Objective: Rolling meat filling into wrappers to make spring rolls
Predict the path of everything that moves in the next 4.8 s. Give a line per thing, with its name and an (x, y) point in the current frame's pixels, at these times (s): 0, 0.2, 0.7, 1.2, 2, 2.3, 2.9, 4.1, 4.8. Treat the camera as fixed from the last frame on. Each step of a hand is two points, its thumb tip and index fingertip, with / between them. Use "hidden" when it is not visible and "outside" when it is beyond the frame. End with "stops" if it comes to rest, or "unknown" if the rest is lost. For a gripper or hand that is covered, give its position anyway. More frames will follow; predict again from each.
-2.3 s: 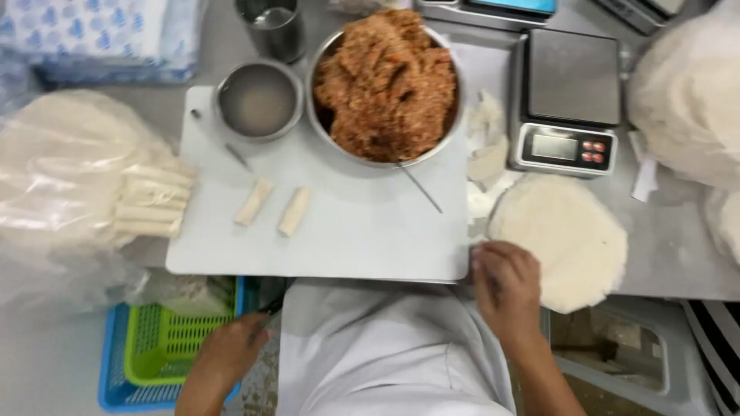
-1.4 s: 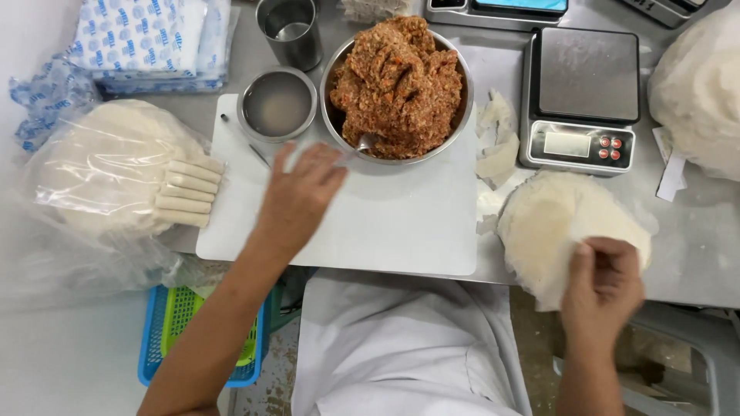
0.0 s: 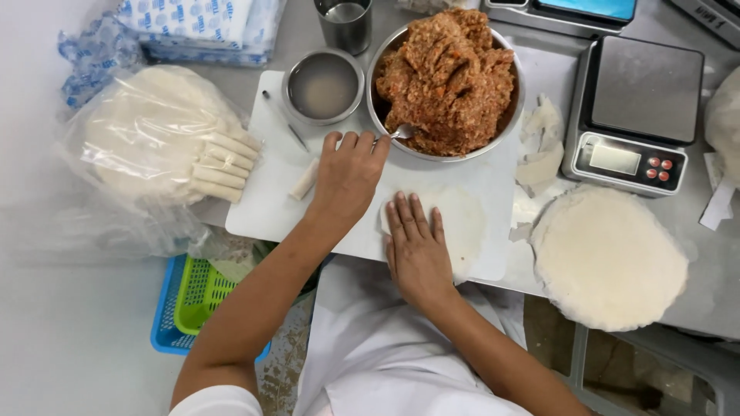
metal fork: (393, 134) (395, 134) (395, 132) (398, 135) (401, 141) (405, 246) (410, 248) (374, 143) (374, 143)
thin spring roll wrapper: (442, 233) (432, 232) (436, 221) (437, 224) (437, 224) (437, 224) (437, 224) (442, 223) (435, 208)
left hand: (370, 152)/(384, 140) (369, 153)/(385, 140) (372, 143)/(382, 139) (367, 122)/(373, 133) (377, 150)/(390, 146) (370, 253)/(388, 253) (369, 258)/(389, 252) (416, 267)/(409, 243) (416, 233)/(411, 219)
right hand: (390, 237)/(388, 202) (449, 220)/(440, 184) (425, 259)/(424, 249) (411, 247)/(421, 206) (439, 260)/(444, 223) (451, 278)/(472, 234) (445, 270)/(463, 230) (481, 252)/(480, 256) (447, 224)/(449, 220)

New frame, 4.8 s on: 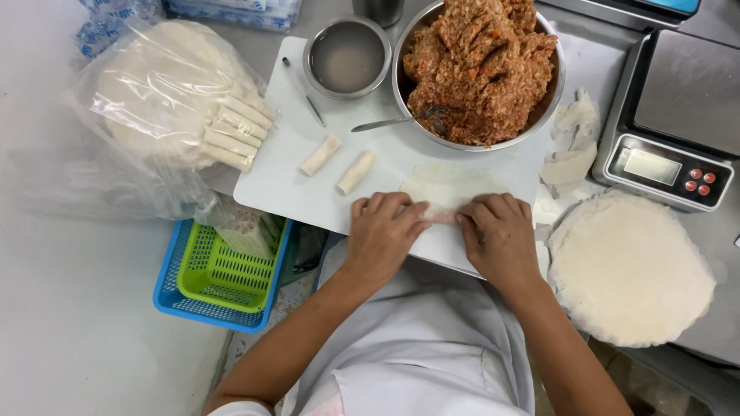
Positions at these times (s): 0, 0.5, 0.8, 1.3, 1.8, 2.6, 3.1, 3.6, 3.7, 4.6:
thin spring roll wrapper: (451, 199) (468, 201) (460, 199) (449, 200) (452, 213) (448, 223) (450, 229) (447, 217) (448, 217) (462, 211)
left hand: (428, 222)/(424, 207) (439, 225)/(449, 213) (446, 228)/(449, 224) (425, 194)/(436, 186) (316, 86)/(343, 80) (413, 194)/(441, 181) (454, 198)/(477, 192) (439, 242)/(443, 233) (441, 236)/(437, 231) (457, 221)/(451, 222)
right hand: (461, 216)/(464, 212) (502, 244)/(499, 232) (478, 232)/(468, 227) (447, 238)/(448, 228) (466, 237)/(450, 224) (442, 264)/(438, 245) (439, 265)/(440, 243) (467, 249)/(467, 245) (466, 243)/(465, 240) (470, 211)/(471, 213)

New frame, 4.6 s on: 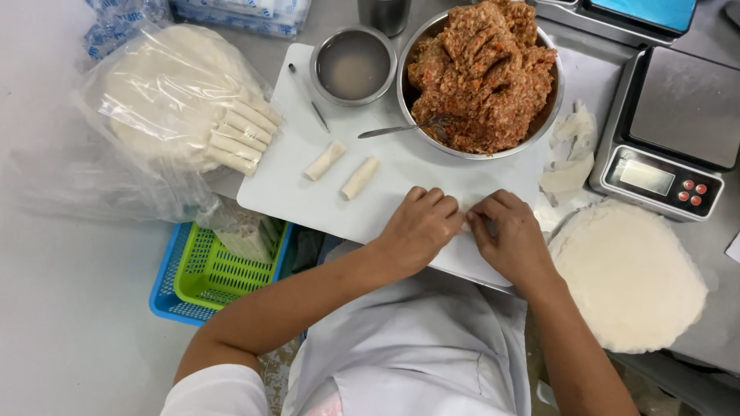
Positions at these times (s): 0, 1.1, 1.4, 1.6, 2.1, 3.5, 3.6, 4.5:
thin spring roll wrapper: (465, 215) (463, 197) (457, 224) (450, 256) (454, 227) (356, 171) stops
thin spring roll wrapper: hidden hidden hidden hidden hidden (648, 294) (600, 285) (459, 223)
left hand: (459, 225)/(453, 226) (450, 204)/(452, 191) (444, 231)/(448, 213) (433, 258)/(441, 244) (446, 232)/(447, 214) (484, 261)/(487, 224) (510, 276)/(514, 222) (424, 164)/(425, 157)
right hand: (471, 216)/(472, 218) (473, 208)/(473, 198) (468, 240)/(468, 223) (461, 271)/(458, 255) (471, 239)/(469, 228) (731, 324)/(714, 307) (703, 325)/(675, 304) (502, 199)/(518, 178)

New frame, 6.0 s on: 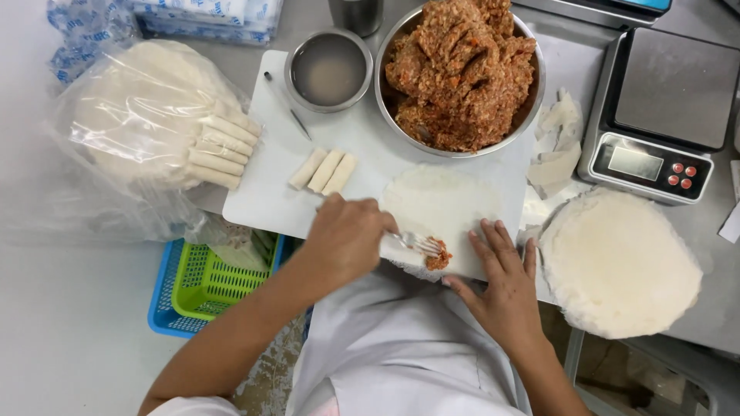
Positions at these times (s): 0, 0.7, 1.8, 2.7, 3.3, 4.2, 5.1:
metal fork: (405, 239) (410, 254) (425, 214) (392, 143) stops
thin spring roll wrapper: (442, 217) (442, 217) (442, 217) (441, 218) (441, 206) (456, 203) (445, 202)
left hand: (364, 226)/(396, 231) (373, 258)/(392, 254) (393, 204)/(410, 213) (412, 260)/(409, 243) (432, 239)/(430, 231) (432, 234)/(437, 228) (377, 127)/(395, 123)
right hand: (447, 281)/(471, 235) (431, 277)/(463, 235) (439, 276)/(471, 234) (471, 267)/(465, 261) (444, 244)/(444, 238) (487, 242)/(481, 234) (454, 231)/(442, 215)

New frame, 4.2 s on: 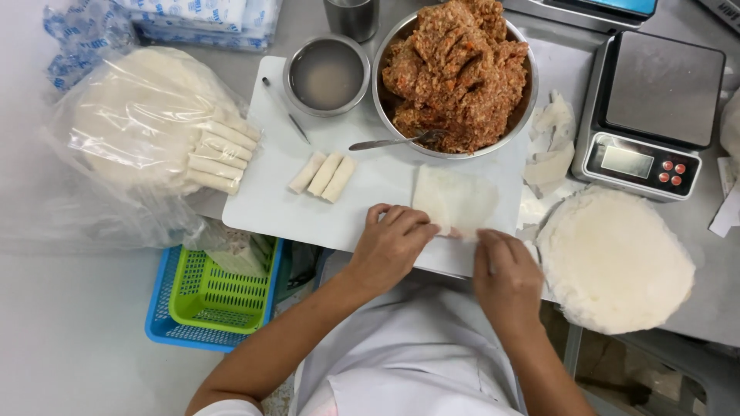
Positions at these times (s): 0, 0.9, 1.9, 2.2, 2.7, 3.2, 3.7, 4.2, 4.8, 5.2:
thin spring roll wrapper: (454, 203) (444, 202) (452, 231) (451, 232) (454, 229) (455, 218) (461, 217) (459, 213) (462, 197) (449, 262)
left hand: (432, 234)/(436, 228) (376, 129)/(393, 126) (412, 202)/(443, 184) (443, 207)/(474, 189) (433, 251)/(451, 229) (448, 245)/(448, 237) (454, 223)/(451, 223) (446, 220)/(450, 205) (447, 202)/(450, 191) (432, 266)/(442, 245)
right hand: (485, 241)/(479, 233) (453, 231)/(441, 215) (444, 273)/(442, 255) (445, 271)/(441, 258) (455, 277)/(454, 251) (462, 237)/(464, 228) (468, 223)/(468, 228) (468, 223)/(469, 215) (467, 208)/(466, 195) (452, 278)/(458, 258)

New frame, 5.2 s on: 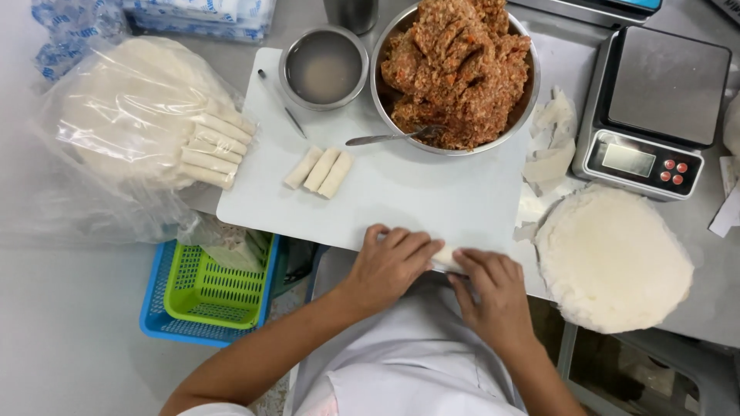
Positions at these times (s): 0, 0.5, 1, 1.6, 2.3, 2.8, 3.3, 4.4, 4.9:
thin spring roll wrapper: (447, 260) (451, 243) (424, 205) (376, 188) (367, 196) stops
stack of round wrappers: (614, 260) (614, 260) (614, 260) (614, 260) (590, 266) (555, 258) (620, 267) (606, 196) (608, 251)
thin spring roll wrapper: hidden hidden hidden hidden hidden (588, 256) (656, 268) (668, 314) (488, 252)
left hand: (430, 263)/(441, 243) (439, 250)/(441, 238) (429, 214)/(425, 207) (400, 213)/(400, 205) (552, 261)/(552, 208) (555, 214)/(553, 215) (589, 295)/(629, 261) (563, 264)/(571, 218) (493, 286)/(495, 292)
right hand: (450, 276)/(456, 255) (473, 252)/(464, 246) (469, 247)/(471, 219) (571, 256)/(571, 254) (587, 275)/(584, 275) (609, 280)/(602, 280) (610, 290)/(628, 285) outside (520, 297)/(520, 272)

